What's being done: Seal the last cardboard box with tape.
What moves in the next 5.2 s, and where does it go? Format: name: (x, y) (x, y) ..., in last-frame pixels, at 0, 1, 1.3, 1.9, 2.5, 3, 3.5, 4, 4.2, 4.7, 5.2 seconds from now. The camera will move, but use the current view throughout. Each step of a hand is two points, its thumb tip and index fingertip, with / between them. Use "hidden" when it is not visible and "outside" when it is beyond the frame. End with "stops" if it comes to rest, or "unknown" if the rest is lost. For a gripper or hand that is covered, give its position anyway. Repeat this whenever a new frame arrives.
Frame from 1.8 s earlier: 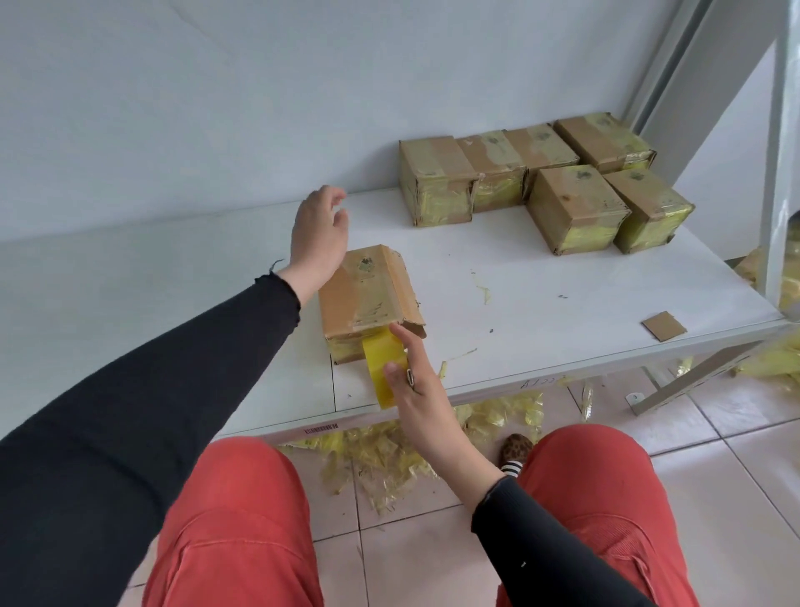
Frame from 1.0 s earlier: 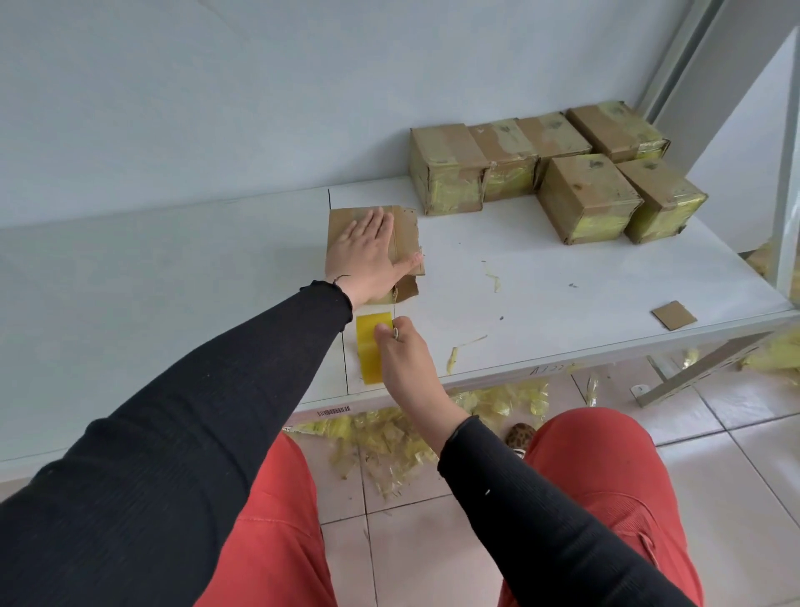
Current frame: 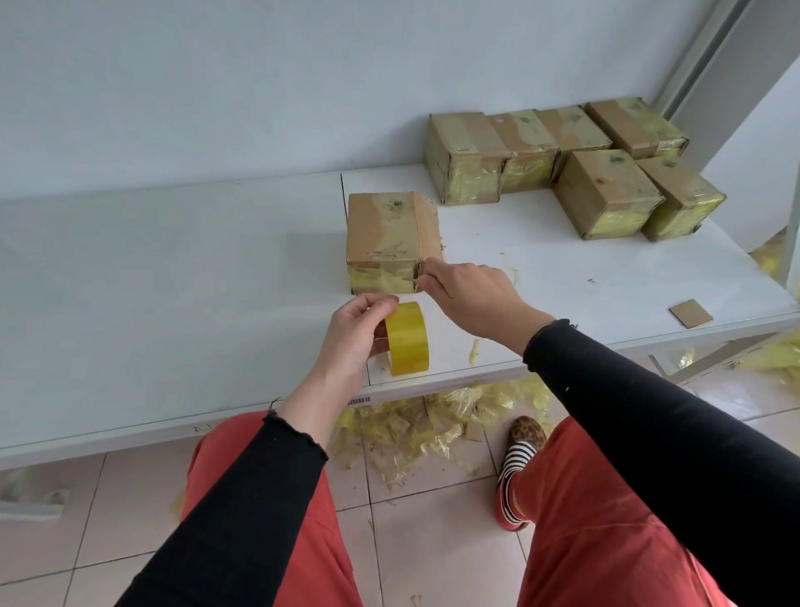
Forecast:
small taped cardboard box: (391, 242) (391, 242) (391, 242) (391, 242) (391, 242) (391, 242) (391, 242) (388, 248) (378, 260) (396, 256) (412, 256)
yellow tape roll: (405, 338) (391, 360) (385, 346) (377, 347) (388, 339) (425, 335) (421, 310) (417, 309) (417, 306) (416, 311) (426, 321)
small utility knife: (421, 273) (407, 249) (406, 247) (391, 253) (443, 355) (460, 319) (444, 299) (438, 283) (437, 282) (437, 285) (452, 319)
left hand: (395, 305)/(400, 305) (410, 315)/(407, 321) (392, 303)/(388, 308) (385, 308)/(382, 311) (380, 292)/(377, 301) (387, 122)/(380, 126) (396, 163)/(384, 165) (381, 220)/(375, 226) (347, 236)/(349, 236) (433, 214)/(404, 189) (417, 209)/(378, 171)
right hand: (425, 270)/(438, 284) (437, 260)/(409, 242) (412, 253)/(410, 242) (389, 269)/(406, 244) (409, 352)/(393, 361) (438, 304)/(431, 332) (427, 288)/(431, 304) (425, 281)/(427, 298) (424, 281)/(430, 300) (423, 283)/(429, 303) (435, 309)/(439, 332)

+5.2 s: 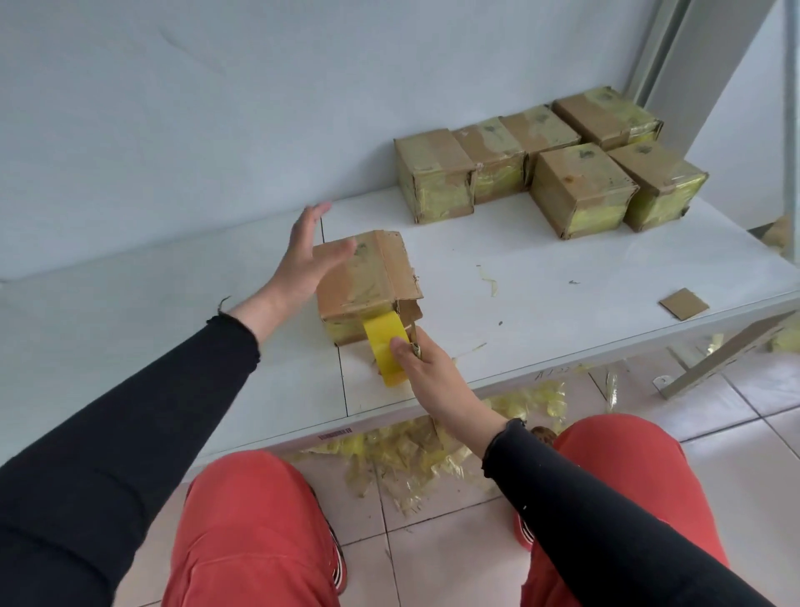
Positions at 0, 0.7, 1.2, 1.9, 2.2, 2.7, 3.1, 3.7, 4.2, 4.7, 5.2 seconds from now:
small taped cardboard box: (368, 285) (358, 290) (357, 281) (356, 292) (359, 301) (367, 295) (365, 279) (363, 271) stops
yellow tape roll: (389, 348) (360, 229) (397, 313) (369, 280) (370, 274) (401, 363) (374, 356) (368, 386) (368, 383) (375, 376) (358, 405)
small utility knife: (415, 343) (407, 222) (430, 298) (410, 282) (406, 282) (423, 332) (398, 365) (393, 356) (392, 301) (400, 322) (374, 290)
left hand: (361, 241)/(333, 206) (335, 254)/(331, 255) (349, 286)/(340, 224) (321, 261)/(341, 231) (329, 265)/(360, 252) (368, 272)/(363, 245) (419, 285)/(380, 233) (348, 266)/(331, 257) (356, 340)/(372, 350) (363, 337)/(368, 349) (367, 356)/(374, 364)
right hand: (396, 335)/(403, 358) (381, 234)/(370, 240) (406, 292)/(411, 321) (385, 286)/(372, 283) (385, 281)/(371, 272) (403, 333)/(420, 358) (377, 362)/(387, 381) (371, 359)/(372, 375) (389, 309)/(409, 321) (400, 315)/(416, 325) (408, 301)/(373, 282)

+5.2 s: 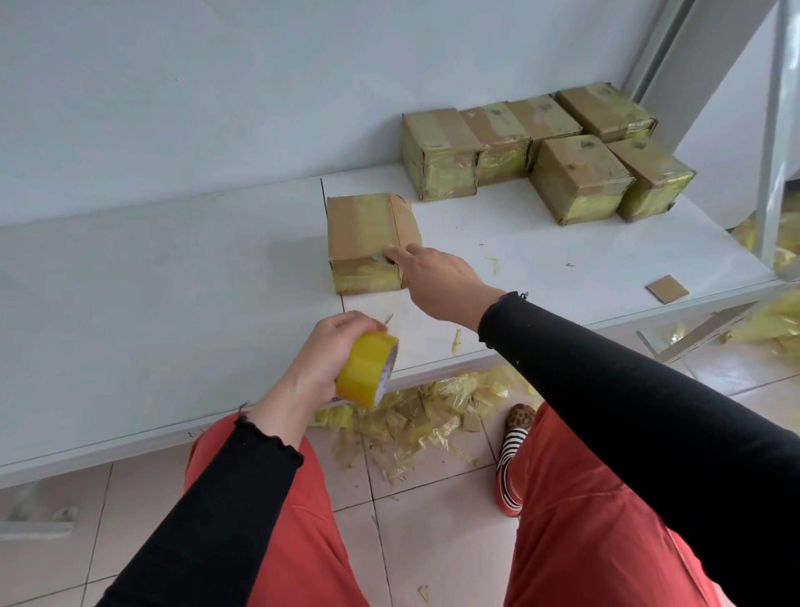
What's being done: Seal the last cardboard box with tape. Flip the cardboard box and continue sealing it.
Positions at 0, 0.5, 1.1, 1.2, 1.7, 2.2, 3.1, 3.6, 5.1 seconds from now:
small taped cardboard box: (371, 243) (371, 243) (371, 243) (371, 243) (371, 243) (371, 240) (371, 290) (371, 289) (389, 289)
yellow tape roll: (368, 369) (391, 348) (452, 314) (473, 306) (520, 293) stops
small utility knife: (386, 259) (436, 278) (473, 269) (503, 260) (512, 261) (521, 262) stops
left hand: (382, 321)/(387, 329) (396, 314)/(407, 317) (470, 330)/(459, 269) (500, 354)/(492, 276) (346, 234)/(352, 210) (372, 275)/(373, 229) (360, 278)/(356, 241) (345, 278)/(343, 273) (378, 281)/(360, 244)
right hand: (420, 271)/(386, 251) (436, 247)/(418, 277) (481, 271)/(472, 280) (509, 264)/(509, 265) (453, 227)/(450, 222) (395, 272)/(385, 245) (387, 269)/(378, 237) (398, 270)/(418, 240) (417, 286)/(410, 255)

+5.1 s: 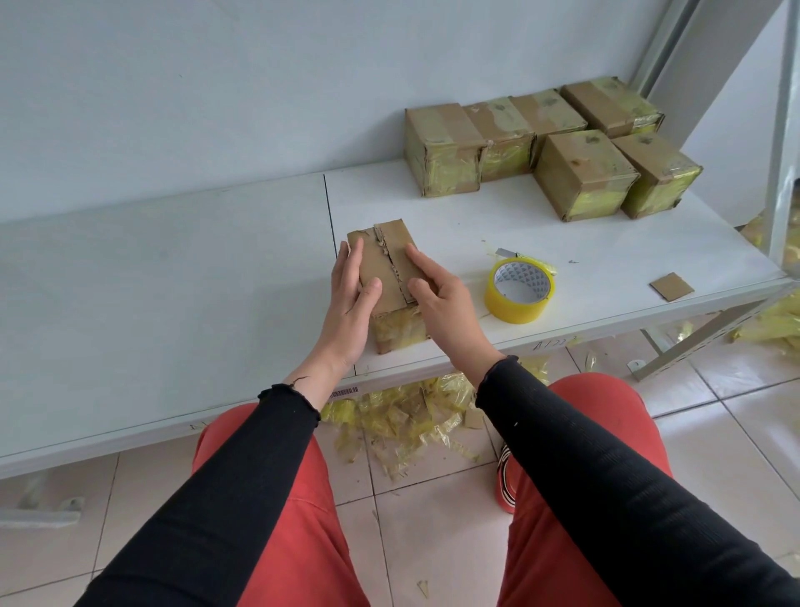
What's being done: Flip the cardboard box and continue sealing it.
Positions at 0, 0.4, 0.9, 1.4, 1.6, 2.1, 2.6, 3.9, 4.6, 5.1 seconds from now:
small taped cardboard box: (389, 284) (388, 286) (396, 283) (392, 284) (391, 286) (390, 287) (392, 283) (416, 276) stops
yellow tape roll: (520, 289) (520, 289) (520, 289) (520, 289) (520, 289) (520, 289) (520, 289) (519, 291) (468, 328) (424, 352)
small utility knife: (522, 258) (522, 258) (522, 258) (522, 258) (522, 258) (522, 258) (522, 258) (522, 252) (463, 273) (502, 231)
left hand: (377, 277)/(360, 240) (366, 266)/(352, 236) (420, 303)/(365, 236) (418, 302)/(361, 239) (382, 275)/(349, 236) (369, 270)/(382, 252) (378, 236)/(388, 221) (532, 320)/(528, 280) (501, 303)/(486, 287) (452, 304)/(444, 305)
right hand: (417, 282)/(410, 251) (411, 286)/(406, 247) (413, 285)/(411, 248) (409, 282)/(406, 248) (407, 282)/(407, 247) (396, 281)/(402, 251) (385, 292)/(395, 260) (518, 266)/(526, 279) (482, 267)/(481, 274) (494, 242)/(491, 254)

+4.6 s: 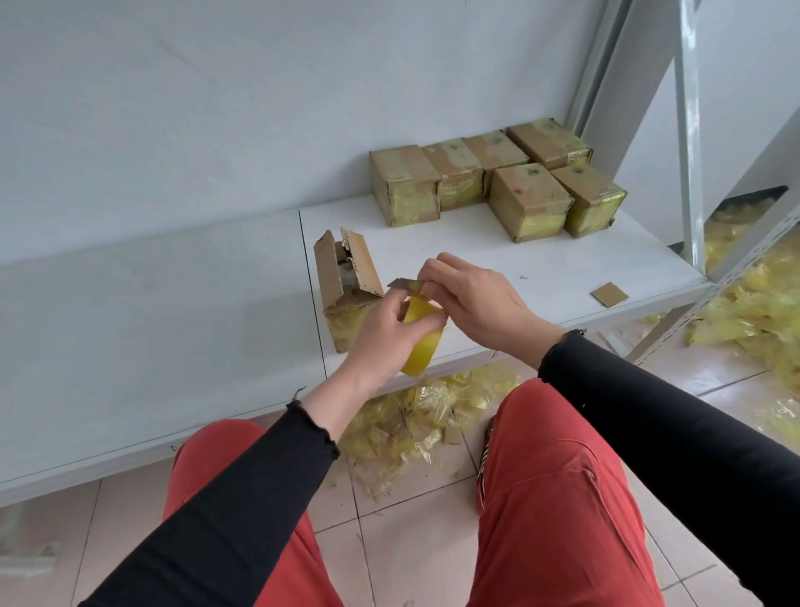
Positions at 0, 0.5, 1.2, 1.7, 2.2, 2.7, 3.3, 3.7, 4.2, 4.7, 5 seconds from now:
small taped cardboard box: (349, 289) (349, 289) (349, 289) (349, 289) (349, 289) (340, 272) (341, 274) stops
yellow tape roll: (420, 335) (374, 353) (358, 331) (350, 330) (364, 352) (375, 304) (369, 326) stops
small utility knife: (410, 287) (438, 250) (404, 341) (393, 377) (408, 336) (411, 297) (402, 309) (396, 316) stops
left hand: (446, 311)/(434, 299) (395, 310)/(390, 312) (345, 275)/(340, 280) (335, 263)/(339, 275) (318, 188)/(318, 196) (350, 220)/(348, 237) (332, 224)/(336, 239) (337, 231)/(338, 246) (344, 256)/(341, 250) (342, 250)/(350, 248) (349, 251)/(361, 240)
right hand: (427, 281)/(429, 288) (435, 259)/(436, 271) (369, 324)/(370, 337) (368, 380)/(372, 359) (382, 333)/(372, 358) (390, 294)/(367, 308) (380, 311)/(368, 328) (377, 318)/(365, 331) (376, 319)/(369, 334) (378, 319)/(368, 331) (379, 318)/(367, 324)

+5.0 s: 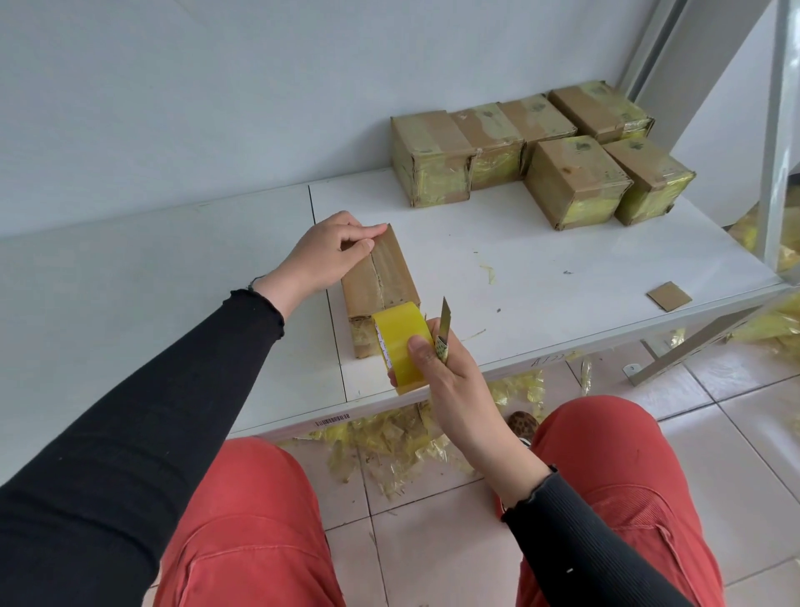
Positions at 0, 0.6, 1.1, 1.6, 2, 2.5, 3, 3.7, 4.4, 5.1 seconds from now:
small taped cardboard box: (379, 288) (376, 292) (376, 281) (351, 267) (352, 267) (359, 253) (350, 277) (355, 281) (356, 289) (356, 273)
yellow tape roll: (405, 347) (405, 400) (407, 342) (368, 221) (359, 220) (398, 315) (346, 238) (401, 357) (396, 270) (397, 300)
small utility knife: (442, 339) (437, 390) (453, 325) (412, 201) (406, 215) (420, 283) (388, 233) (424, 327) (457, 250) (437, 281)
left hand: (370, 240)/(384, 227) (374, 241)/(370, 256) (372, 242)/(368, 260) (331, 219)/(307, 179) (352, 272)/(321, 190) (363, 264)/(361, 208) (310, 230)/(324, 216) (325, 252)/(347, 230) (349, 255)/(363, 255) (315, 234)/(345, 218)
right hand: (414, 332)/(399, 339) (411, 377)/(411, 393) (418, 315)/(406, 330) (383, 193)/(381, 224) (382, 213)/(370, 233) (400, 286)/(400, 307) (370, 237)/(373, 259) (409, 326)/(419, 354) (424, 232)/(417, 268) (412, 280)/(424, 312)

